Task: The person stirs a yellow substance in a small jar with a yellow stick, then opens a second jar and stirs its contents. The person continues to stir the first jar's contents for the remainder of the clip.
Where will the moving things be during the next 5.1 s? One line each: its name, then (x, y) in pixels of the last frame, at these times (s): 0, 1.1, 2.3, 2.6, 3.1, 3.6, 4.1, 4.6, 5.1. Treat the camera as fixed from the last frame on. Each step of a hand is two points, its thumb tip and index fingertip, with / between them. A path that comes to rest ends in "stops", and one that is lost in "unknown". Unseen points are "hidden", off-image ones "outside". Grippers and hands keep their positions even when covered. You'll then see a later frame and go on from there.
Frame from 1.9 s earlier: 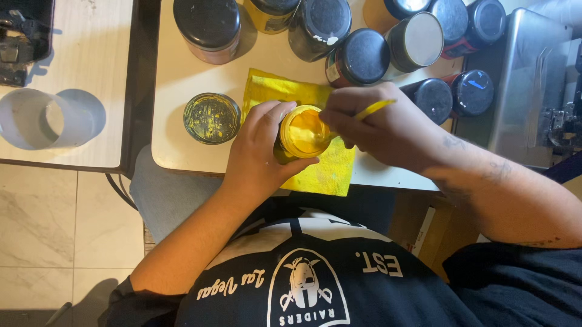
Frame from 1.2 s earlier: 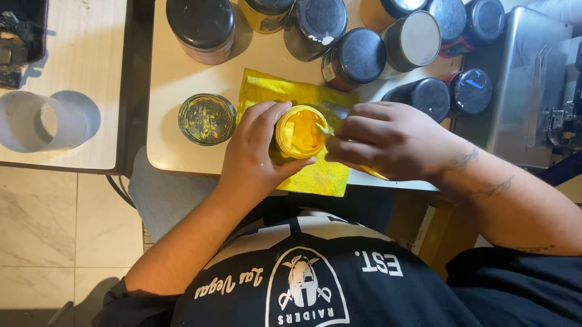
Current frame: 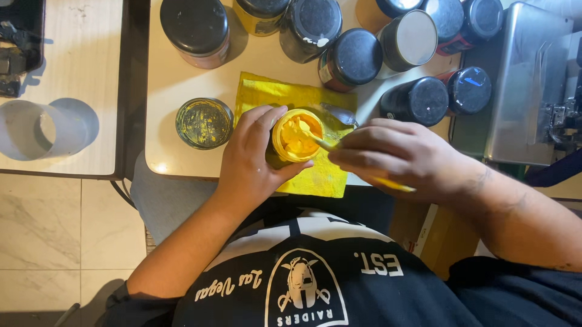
yellow stirring stick: (356, 160) (353, 153) (338, 113) (358, 115) (336, 105) (365, 115) (365, 129) (341, 109) (378, 128)
right hand: (348, 168)/(333, 154) (342, 166)/(328, 151) (322, 119)/(336, 131) (345, 122)/(338, 127) (304, 113)/(308, 120) (365, 110)/(345, 116) (342, 134)/(334, 132) (325, 114)/(321, 119) (373, 126)/(355, 132)

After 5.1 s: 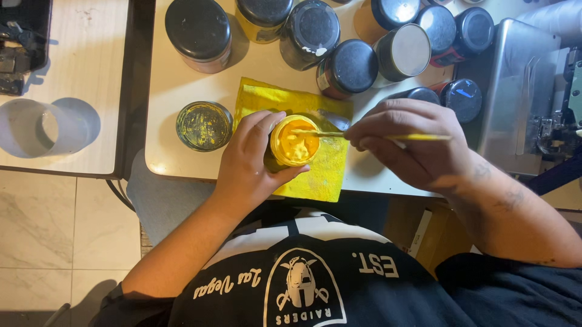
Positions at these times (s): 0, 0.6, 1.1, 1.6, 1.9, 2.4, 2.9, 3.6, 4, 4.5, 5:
yellow stirring stick: (371, 135) (366, 143) (338, 181) (366, 149) (389, 157) (364, 114) (388, 118) (376, 134) (375, 136) (345, 131) (328, 138)
right hand: (366, 133)/(349, 139) (354, 149)/(346, 138) (322, 184)/(317, 171) (369, 155)/(354, 148) (395, 160)/(382, 157) (368, 105)/(364, 110) (395, 108)/(400, 105) (383, 135)/(381, 131) (388, 140)/(383, 135) (375, 128)/(369, 124) (354, 136)/(348, 133)

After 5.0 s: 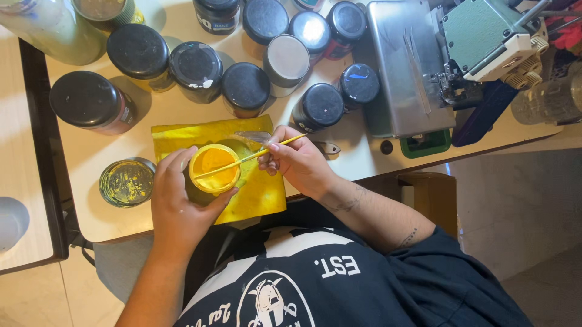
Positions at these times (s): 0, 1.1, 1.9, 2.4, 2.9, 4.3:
yellow stirring stick: (252, 156) (278, 157) (285, 181) (274, 175) (212, 190) (151, 122)
left hand: (233, 187)/(191, 149) (233, 188)/(192, 148) (234, 187)/(192, 150) (232, 206)/(173, 151) (235, 181)/(219, 175) (165, 116)/(154, 108)
right hand: (274, 147)/(270, 146) (290, 163)/(290, 154) (299, 184)/(293, 191) (281, 176)/(278, 177) (224, 194)/(222, 180) (303, 155)/(289, 138)

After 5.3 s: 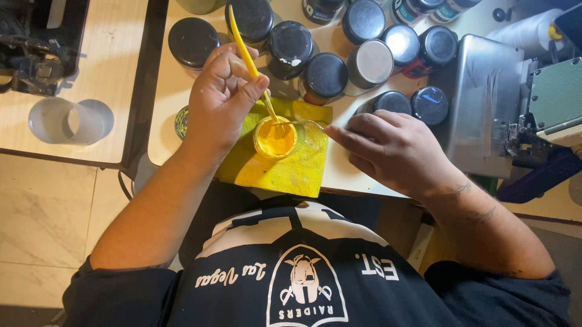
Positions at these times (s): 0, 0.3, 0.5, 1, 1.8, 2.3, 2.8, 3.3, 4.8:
yellow stirring stick: (254, 71) (251, 68) (251, 68) (251, 70) (251, 67) (260, 66) (258, 64) (242, 59) hidden
metal palette knife: (321, 127) (324, 128) (323, 133) (323, 135) (344, 140) (320, 130) (321, 131) (334, 146) (327, 129)
left hand: (266, 76)/(258, 73) (263, 74)/(256, 71) (262, 74)/(256, 69) (261, 72)/(254, 71) (256, 74)/(266, 68) (264, 78)/(272, 69) (262, 70)/(268, 63) (245, 60)/(253, 54) unknown
right hand: (350, 147)/(329, 129) (353, 150)/(334, 131) (354, 156)/(333, 136) (352, 157)/(333, 137) (376, 151)/(353, 142) (349, 146)/(327, 131) (354, 150)/(329, 132) (365, 151)/(344, 147) (338, 145)/(337, 130)

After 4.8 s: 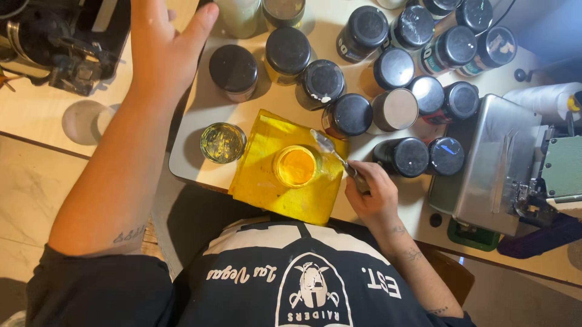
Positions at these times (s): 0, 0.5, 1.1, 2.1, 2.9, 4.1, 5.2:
small jar of yellow paint: (296, 166) (296, 166) (296, 166) (280, 165) (280, 164) (281, 166) (287, 175)
black lid with yellow paint inside: (223, 143) (220, 147) (319, 195) (292, 166) (293, 168) (294, 167) (304, 179)
metal palette knife: (342, 161) (337, 167) hidden hidden (339, 174) stops
right hand: (351, 178)/(351, 164) (346, 185)/(345, 168) (316, 220)/(322, 160) (284, 194)/(280, 142) (263, 189)/(280, 147) (270, 192)/(291, 140) (279, 198)/(303, 150)

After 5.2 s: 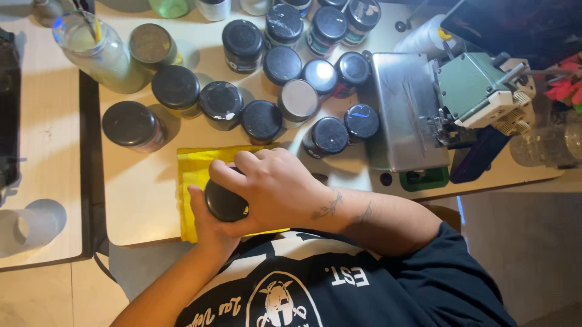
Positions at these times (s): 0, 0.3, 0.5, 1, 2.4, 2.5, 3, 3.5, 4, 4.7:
small jar of yellow paint: (225, 198) (221, 154) (213, 85) (202, 5) hidden hidden (208, 29) stops
black lid with yellow paint inside: (227, 196) (226, 150) (221, 82) outside (204, 15) stops
jar with dull gold lid: (154, 47) (154, 47) (154, 47) (154, 47) (154, 47) (157, 47) (223, 65) (234, 182) (233, 201) (229, 205)
left hand: (190, 184)/(235, 172) (186, 146)/(223, 132) (182, 129)/(198, 97) (213, 145)/(229, 135) (248, 160)/(253, 158) (248, 160)/(253, 156) (218, 143)/(195, 110) (251, 193)/(237, 172) (243, 206)/(231, 185) (249, 214)/(228, 180)
right hand: (217, 222)/(220, 170) (213, 179)/(202, 117) (206, 116)/(196, 45) (213, 28)/outside (157, 66)/(145, 13) (154, 68)/(153, 24) (219, 71)/(211, 36) (221, 204)/(231, 161) (227, 227)/(232, 184) (224, 235)/(222, 188)

